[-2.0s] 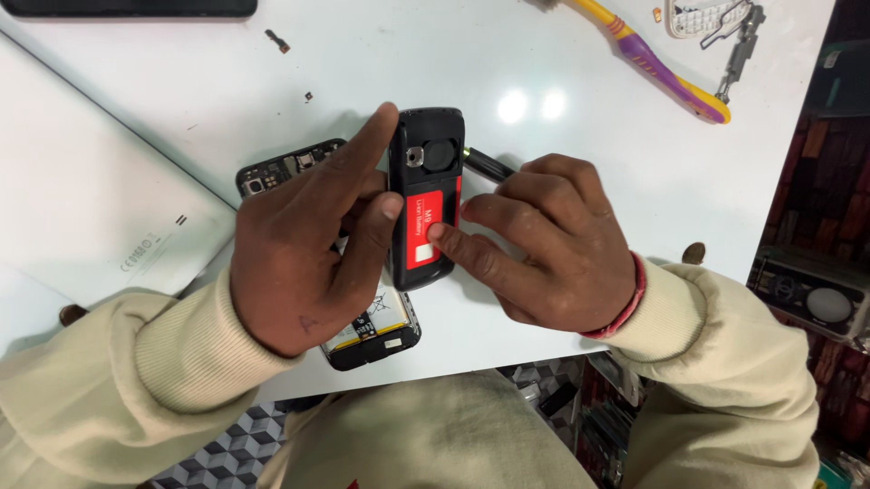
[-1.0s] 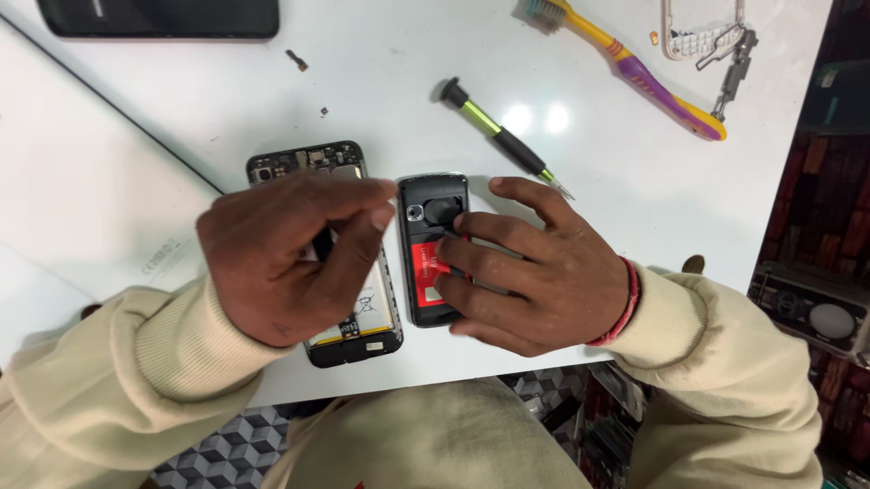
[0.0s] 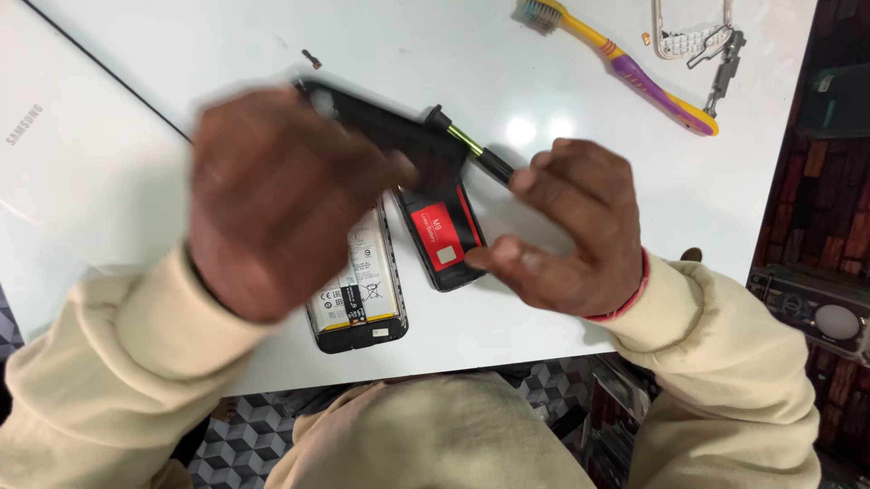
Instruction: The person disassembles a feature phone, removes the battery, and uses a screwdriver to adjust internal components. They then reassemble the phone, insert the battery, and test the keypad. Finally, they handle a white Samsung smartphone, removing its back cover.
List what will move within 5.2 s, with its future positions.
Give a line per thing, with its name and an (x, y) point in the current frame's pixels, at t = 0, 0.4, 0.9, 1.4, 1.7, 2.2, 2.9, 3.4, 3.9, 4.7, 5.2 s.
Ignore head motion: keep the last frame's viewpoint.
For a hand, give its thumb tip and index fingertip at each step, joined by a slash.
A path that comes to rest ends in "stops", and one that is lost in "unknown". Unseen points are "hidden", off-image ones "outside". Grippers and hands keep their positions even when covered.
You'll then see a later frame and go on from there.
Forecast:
black and silver keypad phone: (439, 224) (439, 224) (437, 214) (438, 214) (431, 218) (442, 210) (465, 208) (458, 221) (442, 210) (433, 169) (467, 188)
black phone back cover: (381, 133) (443, 209) (430, 220) (434, 216) (428, 218) (439, 221) (467, 218) hidden hidden hidden hidden
left hand: (356, 188)/(381, 171) (425, 206)/(425, 172) (428, 208)/(431, 140) (446, 233)/(423, 129) (442, 245)/(422, 123) (433, 249)/(395, 186) (418, 219)/(398, 180) (385, 211)/(408, 195) (384, 206)/(412, 139) (387, 185)/(365, 98) (438, 253)/(420, 96)
right hand: (458, 262)/(490, 237) (504, 251)/(510, 239) (450, 308)/(448, 270) (444, 292)/(461, 256) (435, 301)/(464, 232) (477, 243)/(500, 186) (494, 251)/(511, 191) (503, 237)/(507, 190) (467, 260)/(482, 168) (480, 247)/(477, 162) (489, 242)/(478, 199)

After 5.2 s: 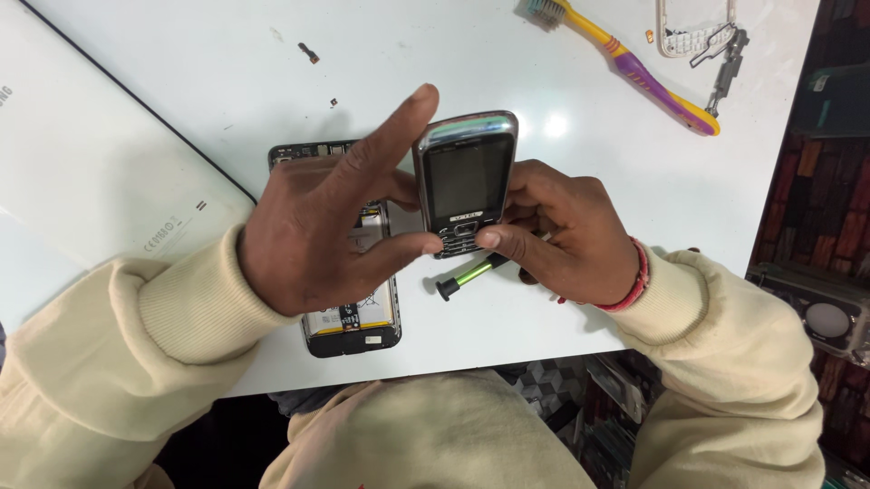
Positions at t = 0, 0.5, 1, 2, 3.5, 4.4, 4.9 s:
black and silver keypad phone: (465, 183) (459, 177) (461, 179) (449, 183) (456, 188) (429, 141) (430, 152)
green and black screwdriver: (493, 261) (493, 261) (493, 261) (493, 261) (493, 261) (474, 237) (560, 248)
left hand: (436, 250)/(419, 90) (433, 230)/(403, 74) (436, 233)/(403, 79) (444, 260)/(405, 90) (438, 259)/(391, 108) (425, 215)/(355, 63) (420, 223)/(392, 72)
right hand: (485, 240)/(475, 197) (489, 239)/(475, 181) (488, 248)/(477, 177) (504, 251)/(478, 178) (484, 240)/(474, 216) (465, 278)/(472, 244) (553, 226)/(553, 211)

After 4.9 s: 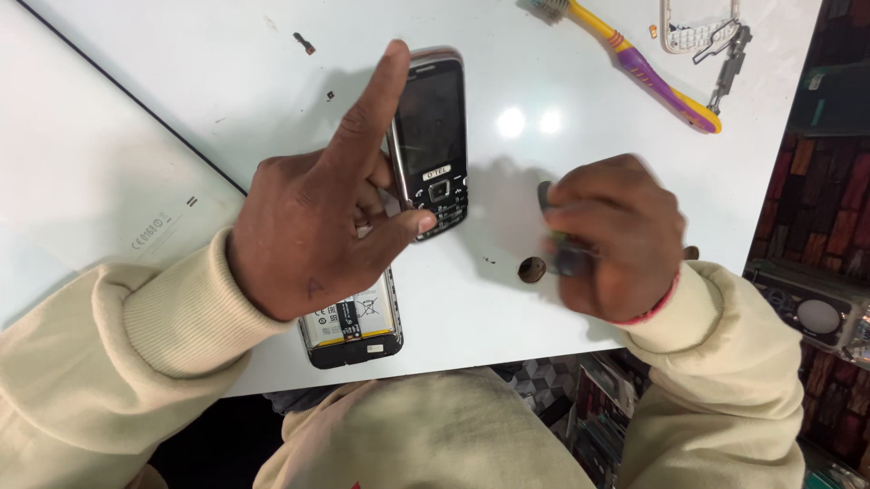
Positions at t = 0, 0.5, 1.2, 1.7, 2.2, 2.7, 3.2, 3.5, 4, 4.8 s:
black and silver keypad phone: (430, 145) (431, 159) (440, 174) stops
green and black screwdriver: (560, 244) (545, 210) (549, 279) (535, 274) (530, 280) (537, 295) (528, 292) (524, 299) (513, 302) (524, 288)
left hand: (418, 219)/(391, 61) (431, 238)/(435, 169) (432, 281)/(443, 202) stops
right hand: (553, 222)/(554, 208) (537, 217)/(609, 169) (629, 299)/(543, 249) (525, 288)/(604, 302) (520, 285)/(594, 305) (523, 301)/(612, 325) (519, 290)/(595, 322) (518, 290)/(588, 330) (503, 298)/(577, 331) (521, 288)/(586, 319)

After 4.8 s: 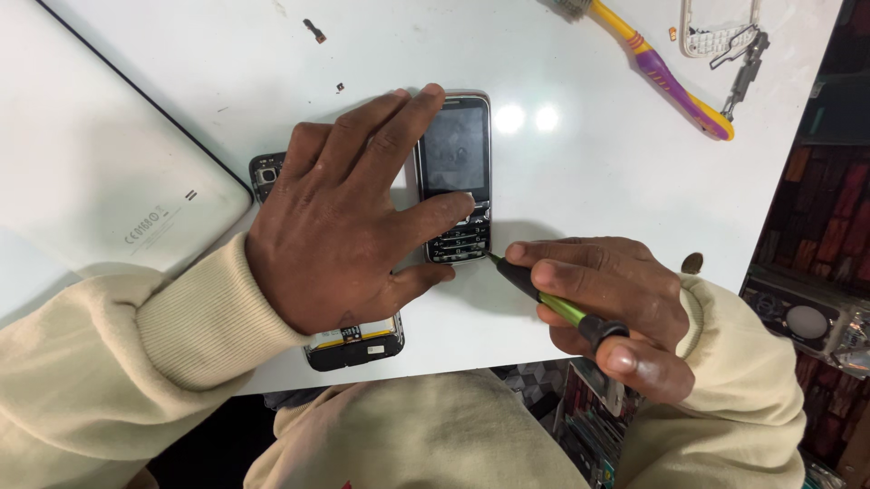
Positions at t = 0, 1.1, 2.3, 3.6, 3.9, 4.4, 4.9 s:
green and black screwdriver: (548, 299) (555, 328) (563, 284) (548, 307) (570, 298) (574, 291) (568, 289)
left hand: (443, 287)/(460, 205) (424, 265)/(460, 204) (429, 265)/(467, 207) (427, 261)/(465, 208) (429, 257)/(467, 206) (436, 297)/(469, 211) (439, 291)/(471, 212)
right hand: (539, 297)/(620, 337) (531, 321)/(634, 366) (567, 300)/(629, 299) (534, 303)/(628, 345) (547, 297)/(649, 340) (550, 293)/(643, 335) (547, 283)/(645, 332)

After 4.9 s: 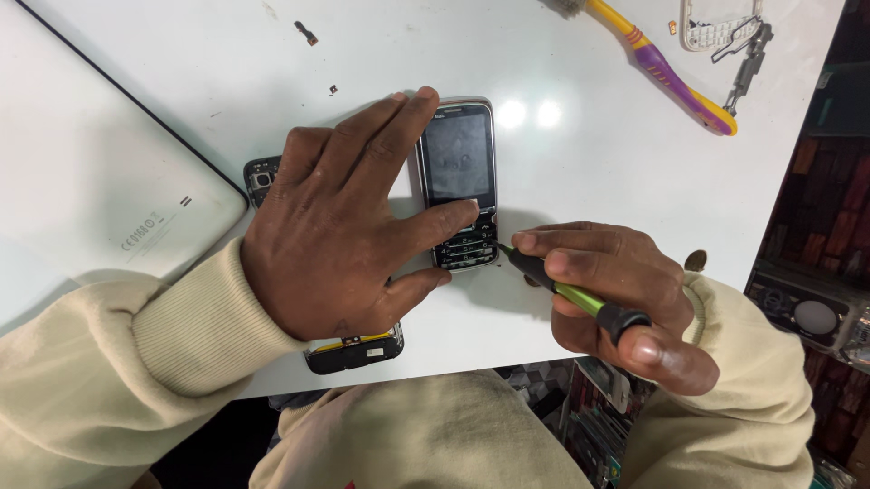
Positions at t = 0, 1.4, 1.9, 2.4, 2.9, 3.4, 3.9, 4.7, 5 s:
green and black screwdriver: (564, 289) (560, 291) (565, 298) (566, 270) (556, 267) (568, 275) (559, 269) (563, 277) (567, 276)
right hand: (544, 283)/(641, 333) (537, 288)/(638, 327) (504, 280)/(583, 286) (519, 262)/(613, 275) (511, 254)/(641, 294) (518, 265)/(635, 298) (508, 256)/(632, 285) (510, 263)/(657, 313) (513, 263)/(652, 309)

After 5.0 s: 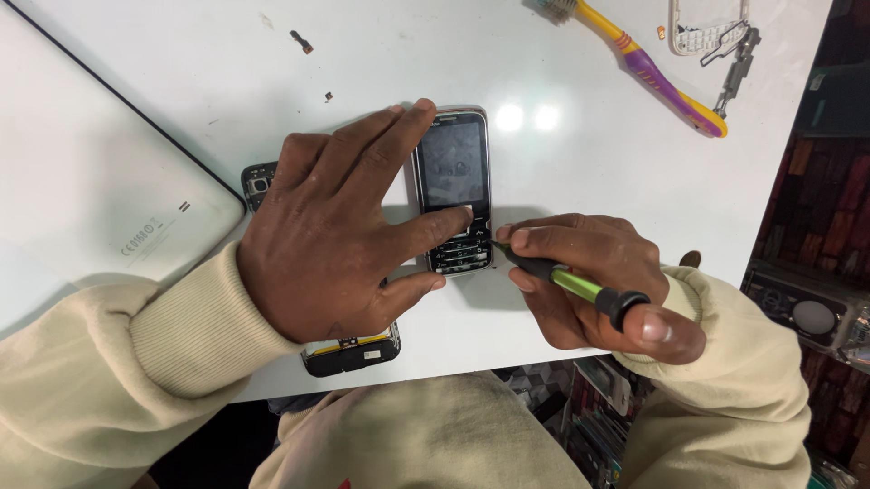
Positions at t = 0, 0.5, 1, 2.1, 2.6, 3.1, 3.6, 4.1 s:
black and silver keypad phone: (453, 192) (449, 192) (449, 194) (453, 190) (452, 190) (471, 197) stops
green and black screwdriver: (561, 277) (562, 280) (554, 269) (564, 252) (561, 232) (632, 206) (597, 129) (536, 156)
left hand: (434, 297)/(457, 219) (432, 299)/(479, 175) (430, 295)/(468, 163) (431, 293)/(443, 222) (430, 290)/(446, 221) (415, 205)/(429, 145) (360, 199)/(418, 145) (382, 195)/(431, 158)
right hand: (510, 265)/(640, 306) (508, 267)/(657, 317) (505, 259)/(636, 295) (644, 259)/(523, 240) (585, 248)/(521, 227) (613, 218)/(700, 179) (572, 123)/(607, 72) (534, 157)/(540, 141)

